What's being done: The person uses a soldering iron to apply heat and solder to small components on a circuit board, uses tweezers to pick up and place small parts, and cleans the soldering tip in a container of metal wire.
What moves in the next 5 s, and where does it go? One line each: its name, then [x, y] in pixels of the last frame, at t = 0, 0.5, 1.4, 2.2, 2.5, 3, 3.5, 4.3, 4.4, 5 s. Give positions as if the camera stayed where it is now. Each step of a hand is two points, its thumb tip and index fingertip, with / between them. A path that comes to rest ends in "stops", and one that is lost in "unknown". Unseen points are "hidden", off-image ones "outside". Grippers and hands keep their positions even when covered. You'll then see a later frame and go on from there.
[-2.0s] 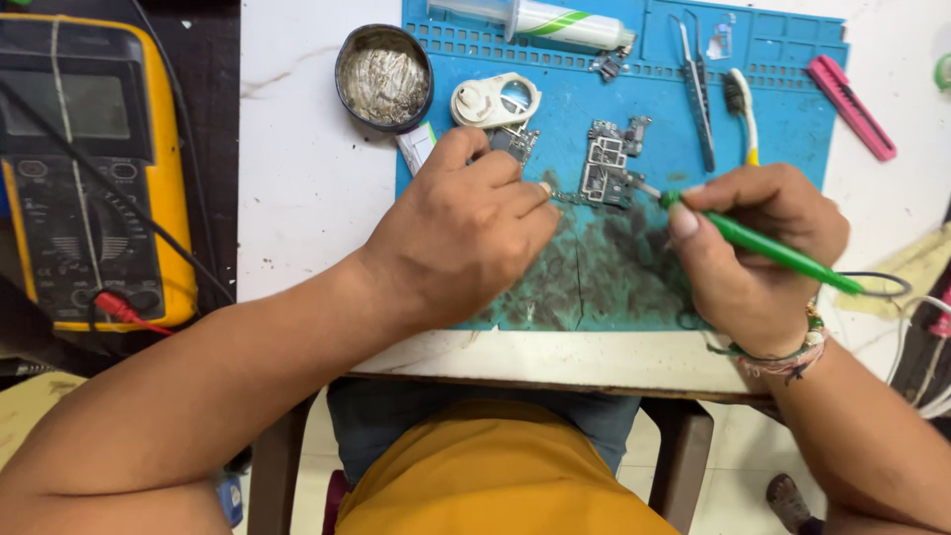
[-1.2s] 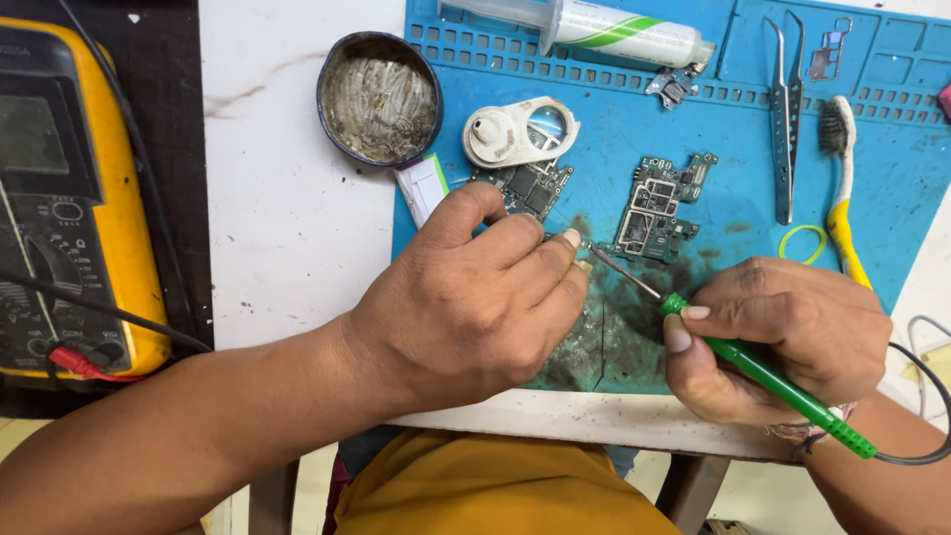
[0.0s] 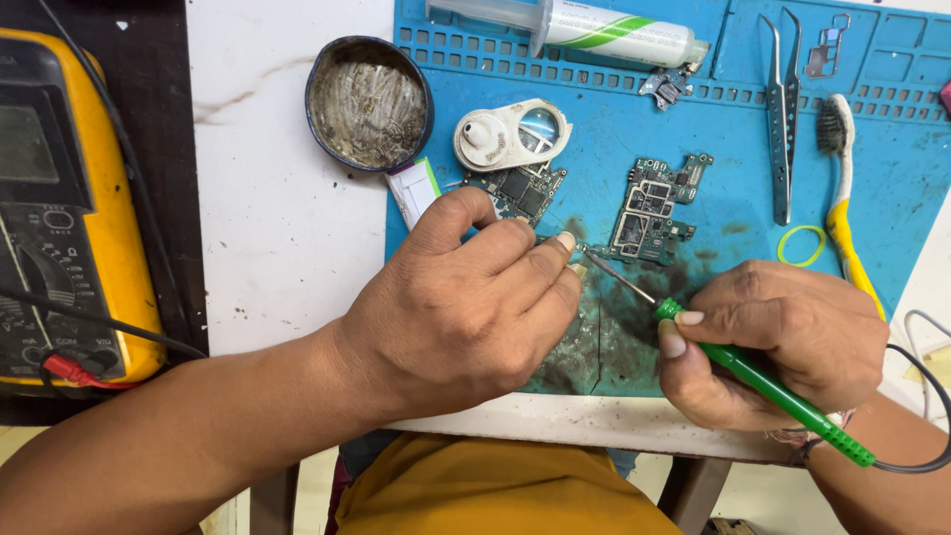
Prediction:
green soldering iron: [731, 360] [783, 334] [737, 325] [772, 319] [776, 312] [765, 311] [736, 323] [714, 319] [718, 318] [752, 311]
small black wire spool: hidden hidden [563, 270] hidden hidden hidden [487, 270] [487, 270] [487, 270] hidden
left hand: [556, 288]/[558, 273] [569, 289]/[565, 272] [609, 339]/[624, 324] [574, 321]/[579, 296] [520, 294]/[518, 287] [557, 287]/[560, 276] [559, 309]/[571, 291] [579, 347]/[598, 332] [577, 343]/[597, 333] [561, 286]/[566, 272]
right hand: [671, 312]/[702, 311] [728, 296]/[745, 276] [659, 332]/[689, 314] [736, 308]/[718, 267] [732, 312]/[728, 264] [725, 307]/[756, 258] [659, 317]/[682, 279] [644, 328]/[667, 311] [648, 325]/[669, 307] [729, 300]/[727, 256]

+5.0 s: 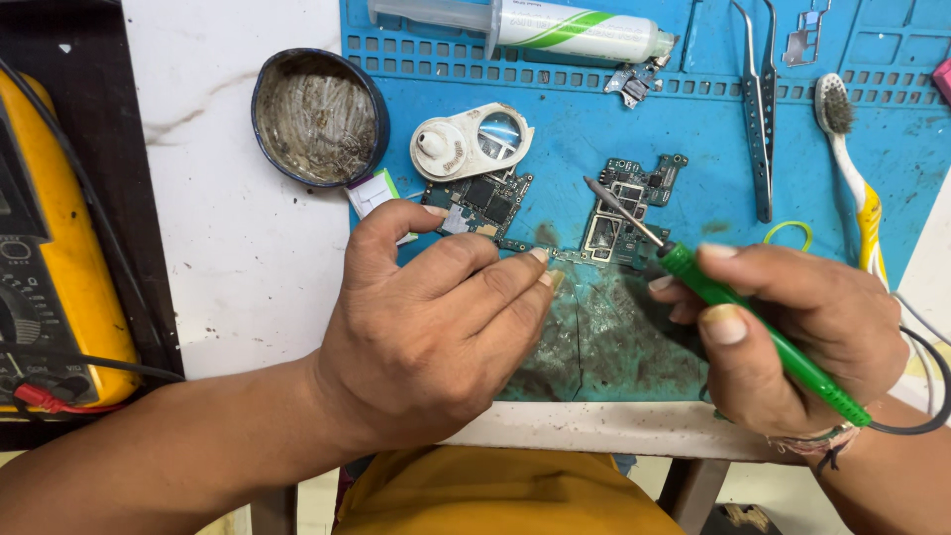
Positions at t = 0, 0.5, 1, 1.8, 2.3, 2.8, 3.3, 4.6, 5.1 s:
green soldering iron: [739, 315] [716, 329] [724, 340] [726, 346] [723, 351] [715, 353] stops
right hand: [714, 304]/[711, 257] [668, 303]/[689, 282] [659, 309]/[688, 296] [661, 310]/[693, 308] [657, 314]/[692, 316] [648, 322]/[681, 317] stops

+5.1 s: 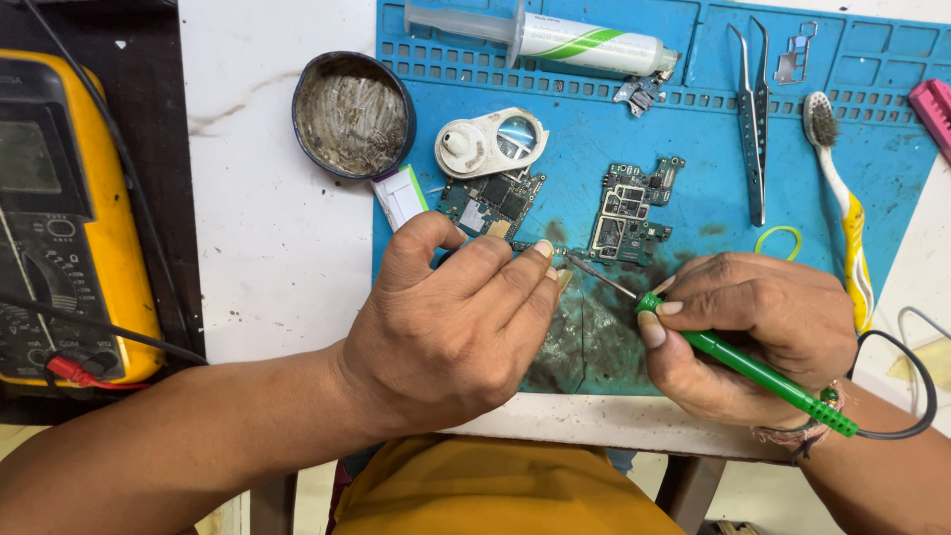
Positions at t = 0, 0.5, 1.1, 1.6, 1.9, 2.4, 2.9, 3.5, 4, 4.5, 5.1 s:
green soldering iron: [710, 343] [713, 344] [708, 342] [708, 340] [732, 331] [856, 281] [884, 271] [904, 261] [910, 208] outside outside
curved metal tweezers: [752, 122] [752, 122] [752, 122] [752, 122] [752, 122] [752, 122] [752, 122] [752, 122] [752, 122] [842, 158] [850, 285]
round dark tin of tip cleaner: [354, 116] [354, 116] [354, 116] [354, 116] [354, 116] [354, 116] [354, 116] [337, 125] [599, 134] [651, 227] [674, 254]
left hand: [547, 291]/[545, 273] [547, 293]/[547, 271] [546, 291]/[541, 271] [541, 295]/[544, 270] [543, 293]/[543, 270] [501, 212]/[478, 152] [300, 69]/[288, 32] [360, 177]/[281, 88] [555, 206]/[603, 65] [608, 269]/[685, 179] [623, 287]/[690, 199]
right hand: [649, 320]/[678, 310] [650, 319]/[681, 308] [648, 320]/[677, 309] [647, 319]/[676, 308] [672, 299]/[703, 294] [822, 253]/[818, 213] [877, 238]/[851, 181] [883, 232]/[902, 175] [806, 202]/[888, 188] [889, 215]/outside [859, 312]/[942, 304]

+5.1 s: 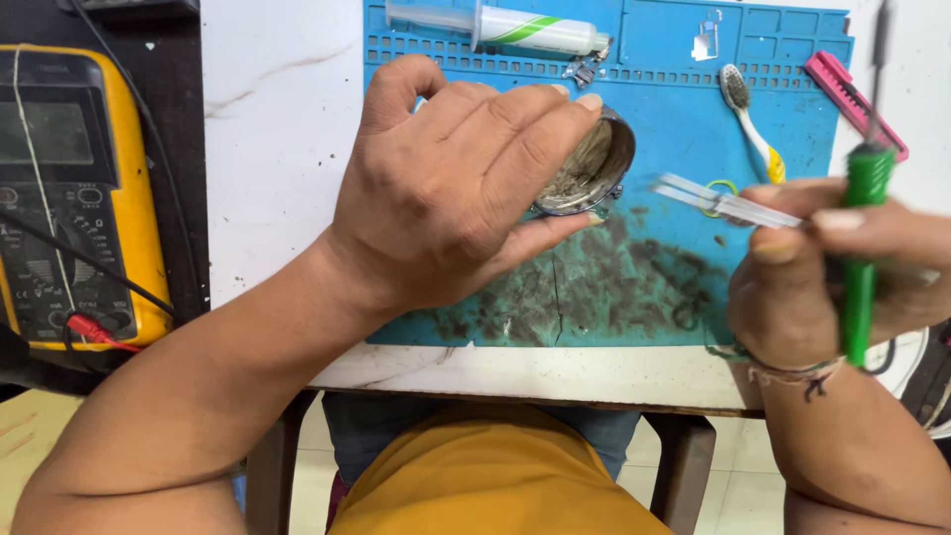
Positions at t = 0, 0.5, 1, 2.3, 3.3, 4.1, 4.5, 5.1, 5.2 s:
green soldering iron: [865, 201] [790, 220] [794, 193] [841, 141] [723, 244] [689, 249] [686, 279] [669, 276] [670, 277]
curved metal tweezers: [765, 217] [701, 239] [710, 213] [771, 144] [655, 237] [483, 155] [486, 165] [483, 156] [483, 157]
round dark tin of tip cleaner: [582, 160] [587, 172] [600, 176] [469, 44] [384, 57] stops
left hand: [565, 217]/[575, 104] [581, 237]/[567, 114] [589, 241]/[580, 128] [461, 128]/outside [594, 232]/[628, 198] [522, 192]/[503, 174] [519, 198]/[502, 184] [513, 193]/[498, 177] [512, 194]/[497, 177]
right hand: [767, 228]/[827, 209] [695, 254]/[749, 242] [722, 227]/[772, 216] [827, 161]/[835, 160] [621, 255]/[684, 236] [663, 229]/[679, 215] [643, 259]/[664, 252] [626, 266]/[645, 252] [626, 265]/[644, 252]

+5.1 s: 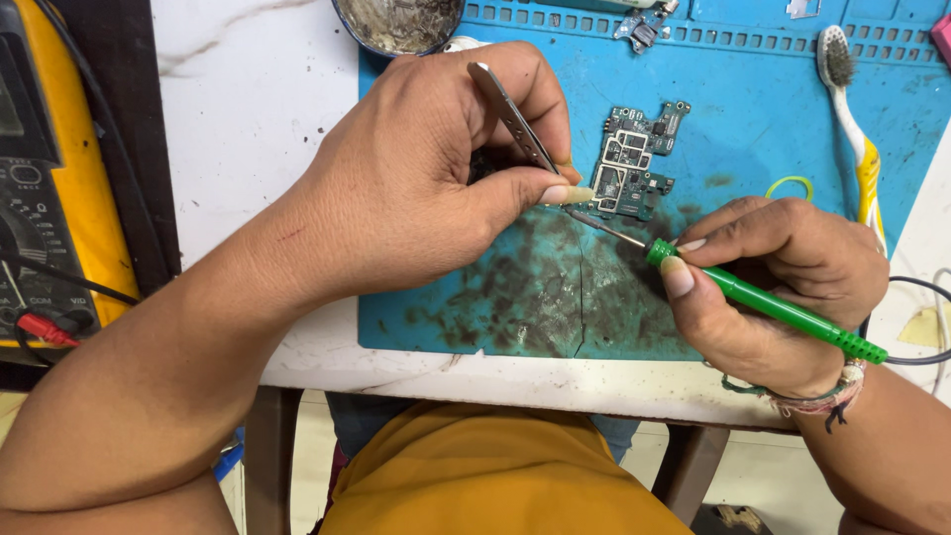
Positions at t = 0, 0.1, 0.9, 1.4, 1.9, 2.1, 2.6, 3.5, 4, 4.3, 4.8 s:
green soldering iron: [728, 285] [727, 285] [723, 286] [754, 291] [750, 290] [758, 285] [776, 287] [710, 314] stops
curved metal tweezers: [519, 123] [519, 124] [522, 122] [521, 97] [523, 75] [561, 30] [567, 17] stops
left hand: [561, 183]/[545, 162] [559, 184]/[543, 163] [560, 183]/[542, 163] [563, 144]/[546, 115] [543, 96]/[529, 27] [547, 65]/[535, 40] [535, 216]/[526, 177] [532, 226]/[515, 208] stops
right hand: [676, 267]/[702, 254] [675, 265]/[700, 252] [673, 265]/[698, 254] [703, 259]/[732, 249] [687, 258]/[722, 243] [701, 254]/[729, 238] [723, 259]/[759, 239] [646, 278]/[683, 264] [648, 274]/[678, 260] stops

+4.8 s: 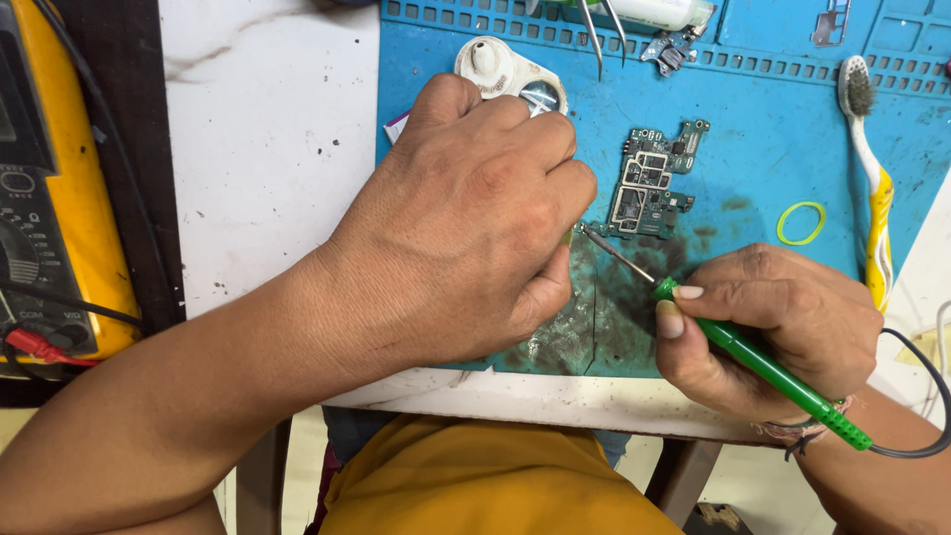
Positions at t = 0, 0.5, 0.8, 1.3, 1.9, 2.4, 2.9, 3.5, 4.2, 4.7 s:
green soldering iron: [728, 337] [735, 342] [730, 339] [730, 337] [730, 337] [735, 340] [731, 336] [732, 334] [729, 334] [774, 326]
right hand: [664, 291]/[698, 287] [671, 291]/[708, 286] [670, 291]/[702, 286] [672, 292]/[704, 287] [671, 292]/[703, 287] [674, 291]/[709, 286] [672, 290]/[703, 285] [672, 290]/[703, 285] [671, 290]/[704, 285] [722, 280]/[760, 274]

